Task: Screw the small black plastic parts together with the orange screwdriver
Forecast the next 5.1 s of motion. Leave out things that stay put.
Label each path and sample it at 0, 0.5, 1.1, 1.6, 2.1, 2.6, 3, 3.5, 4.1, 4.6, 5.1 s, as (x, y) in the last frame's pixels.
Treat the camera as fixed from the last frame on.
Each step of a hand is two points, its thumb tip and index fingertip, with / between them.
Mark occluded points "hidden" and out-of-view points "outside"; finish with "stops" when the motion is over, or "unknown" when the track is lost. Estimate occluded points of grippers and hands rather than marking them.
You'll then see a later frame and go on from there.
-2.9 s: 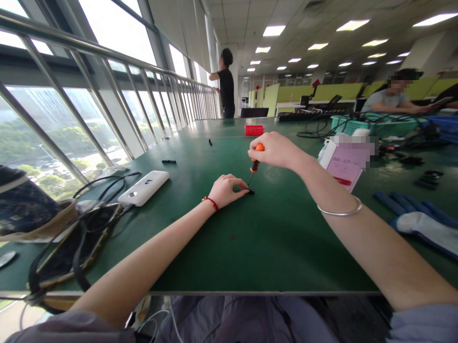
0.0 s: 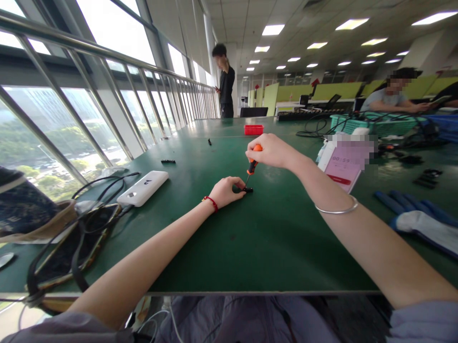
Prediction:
right hand: (248, 155)/(252, 163) (243, 155)/(242, 145) (242, 154)/(239, 142) (241, 153)/(243, 150) (242, 149)/(250, 156) (244, 151)/(247, 152) (243, 154)/(244, 150) (242, 152)/(247, 156) stops

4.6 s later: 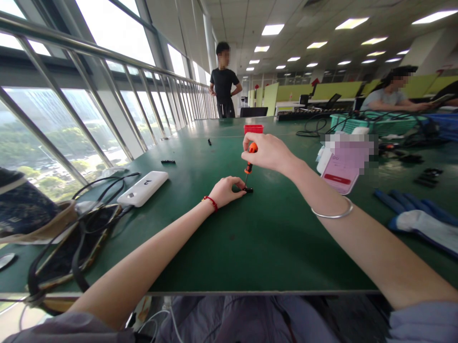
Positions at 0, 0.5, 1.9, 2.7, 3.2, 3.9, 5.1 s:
orange and black screwdriver: (249, 166) (249, 166) (253, 183) (252, 184) (252, 185) (274, 171) (274, 176)
right hand: (243, 154)/(246, 153) (241, 153)/(246, 155) (252, 191)/(252, 188) (252, 193)/(251, 190) (252, 194)/(252, 192) (272, 165)/(272, 170) (271, 165)/(274, 175)

